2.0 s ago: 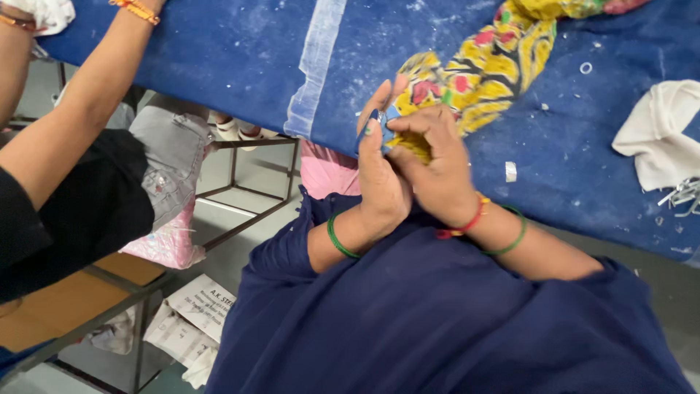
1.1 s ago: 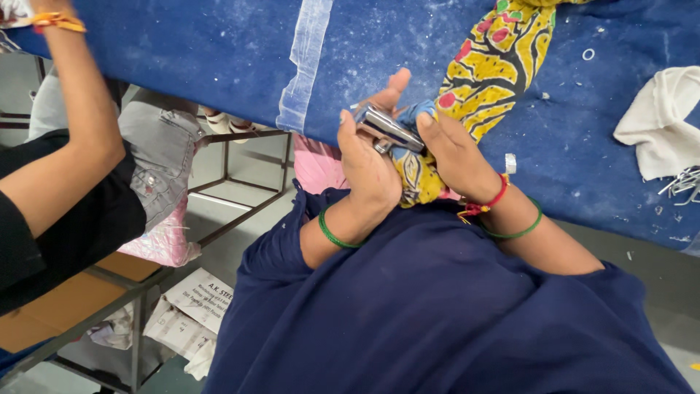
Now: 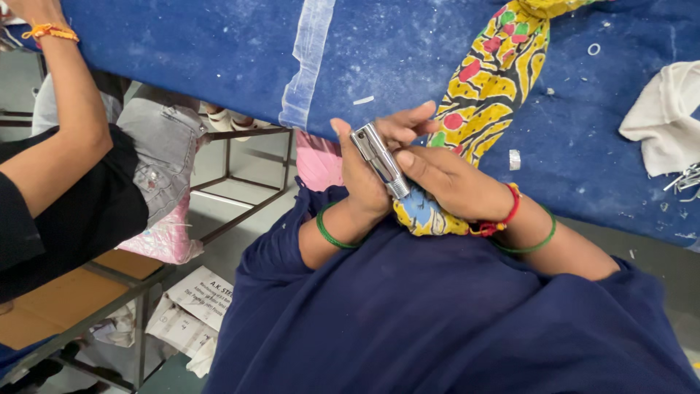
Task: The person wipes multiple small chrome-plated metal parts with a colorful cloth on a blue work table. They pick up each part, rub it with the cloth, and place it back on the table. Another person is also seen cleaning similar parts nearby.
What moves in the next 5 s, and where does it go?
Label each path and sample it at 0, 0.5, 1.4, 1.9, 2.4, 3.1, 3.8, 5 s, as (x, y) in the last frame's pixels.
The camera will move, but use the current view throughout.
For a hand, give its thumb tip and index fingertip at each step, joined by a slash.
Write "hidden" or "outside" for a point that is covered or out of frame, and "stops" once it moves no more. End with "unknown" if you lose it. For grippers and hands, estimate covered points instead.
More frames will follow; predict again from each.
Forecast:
yellow patterned cloth: (487, 98) (485, 98) (495, 85) stops
chrome angle valve: (380, 160) (385, 152) (399, 153) (427, 163) (432, 161) (442, 147) (489, 137) (505, 142)
white cloth: (665, 118) (665, 118) (665, 118) (644, 112) (633, 111) (613, 110) (616, 125) (566, 163)
left hand: (335, 124)/(405, 142) (343, 123)/(408, 142) (361, 142)/(415, 151) (394, 140)/(437, 163) (406, 135)/(442, 160) (421, 123)/(453, 141) (489, 151)/(483, 153) (502, 168)/(497, 152)
right hand: (406, 159)/(391, 176) (393, 187)/(391, 177) (571, 110)/(610, 78) (622, 135)/(633, 133) unknown

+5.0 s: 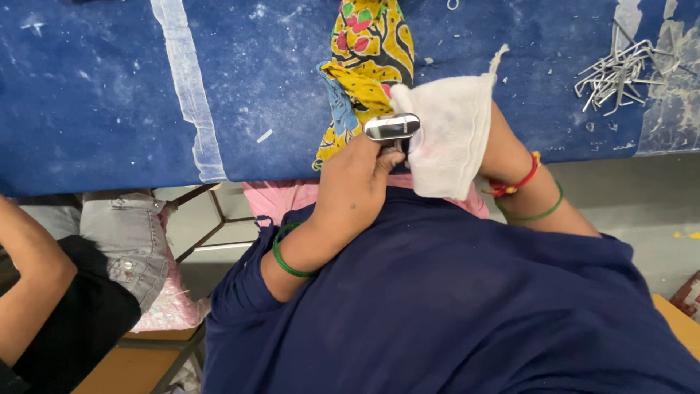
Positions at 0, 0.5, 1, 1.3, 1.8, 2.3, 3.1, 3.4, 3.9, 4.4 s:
yellow patterned cloth: (366, 71) (366, 71) (366, 71) (366, 71) (366, 71) (366, 71) (362, 40) (319, 35) (333, 14) (361, 7)
chrome angle valve: (392, 129) (390, 137) (387, 139) (392, 153) (386, 136) (363, 131) (313, 117) (322, 120) (338, 125) (345, 137)
white cloth: (446, 131) (448, 141) (440, 148) (448, 147) (443, 136) (521, 52) outside stops
left hand: (398, 154)/(389, 141) (395, 165)/(393, 160) (392, 166)/(393, 163) (395, 173)/(396, 169) (386, 160)/(389, 151) (359, 139)/(365, 122) (327, 136)/(325, 124) (347, 144)/(346, 129) (349, 145)/(353, 135) (337, 152)/(346, 143)
right hand: (422, 133)/(413, 100) (422, 149)/(409, 121) (411, 157)/(403, 129) (415, 164)/(408, 135) (405, 155)/(406, 123) (467, 78)/(483, 69) (377, 108)/(371, 84) (319, 139)/(304, 97) (351, 91)/(336, 70) (364, 59)/(365, 53)

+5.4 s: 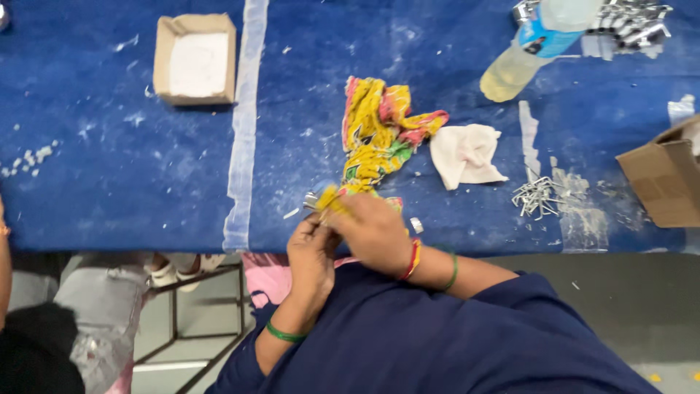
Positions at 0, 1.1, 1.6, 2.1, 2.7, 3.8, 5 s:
yellow patterned cloth: (377, 142) (401, 128) (392, 127) (388, 138) (387, 131) (377, 135) (379, 125)
chrome angle valve: (314, 204) (333, 211) hidden hidden hidden (287, 197) (154, 136)
left hand: (326, 220)/(328, 212) (327, 193)/(332, 193) (355, 207)/(348, 189) (351, 212)/(345, 192) (360, 209)/(354, 190) (283, 192)/(293, 176) (234, 165)/(185, 165)
right hand: (337, 228)/(330, 211) (339, 226)/(349, 212) (321, 197)/(318, 182) (301, 232)/(299, 218) (307, 216)/(306, 204) (318, 177)/(324, 173) (312, 171)/(315, 161)

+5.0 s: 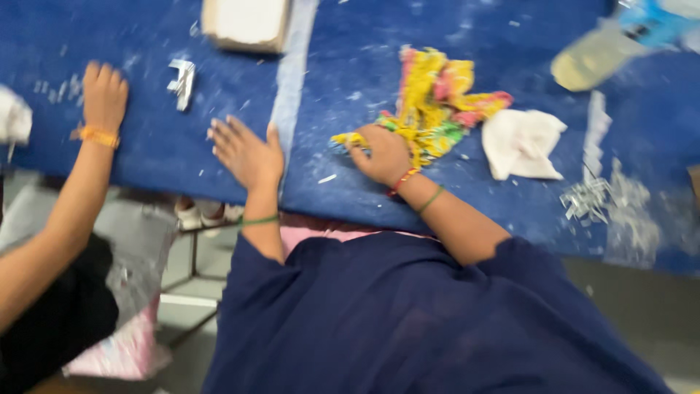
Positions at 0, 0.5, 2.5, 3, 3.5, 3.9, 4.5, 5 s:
yellow patterned cloth: (429, 109) (442, 103) (410, 142) stops
plastic bottle with blue label: (629, 38) (629, 38) (629, 38) (629, 38) (629, 38) (629, 38) (629, 38) (671, 9)
left hand: (273, 126)/(225, 118) (293, 135)/(249, 121) unknown
right hand: (351, 147)/(356, 137) (380, 100)/(389, 88) unknown

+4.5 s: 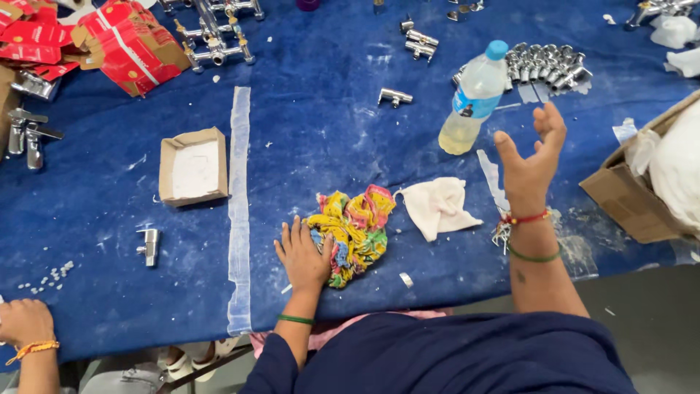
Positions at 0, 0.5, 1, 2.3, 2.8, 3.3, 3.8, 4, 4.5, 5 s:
plastic bottle with blue label: (474, 101) (462, 98) (552, 101) (575, 136) stops
chrome angle valve: (395, 97) (395, 97) (395, 97) (395, 97) (395, 97) (346, 124) (304, 147) (268, 170) (278, 173) (278, 173)
right hand: (494, 136)/(544, 108) (450, 105)/(498, 63) (544, 102)/(603, 78) (473, 136)/(485, 119) (384, 108)/(398, 91) unknown

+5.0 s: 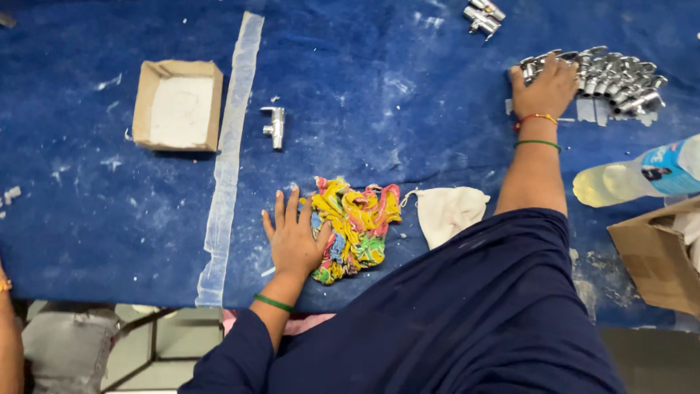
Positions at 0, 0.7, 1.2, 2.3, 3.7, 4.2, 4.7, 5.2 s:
bunch of chrome angle valves: (532, 70) (511, 84) (357, 113) (297, 124) (301, 123) (278, 128) (289, 127) (291, 127)
right hand: (515, 72)/(555, 57) (502, 77)/(513, 90) (352, 88)/(371, 98) (296, 117)/(305, 118) (312, 125)/(309, 109) (288, 133)/(284, 119) (304, 133)/(302, 119) (329, 119)/(325, 103)

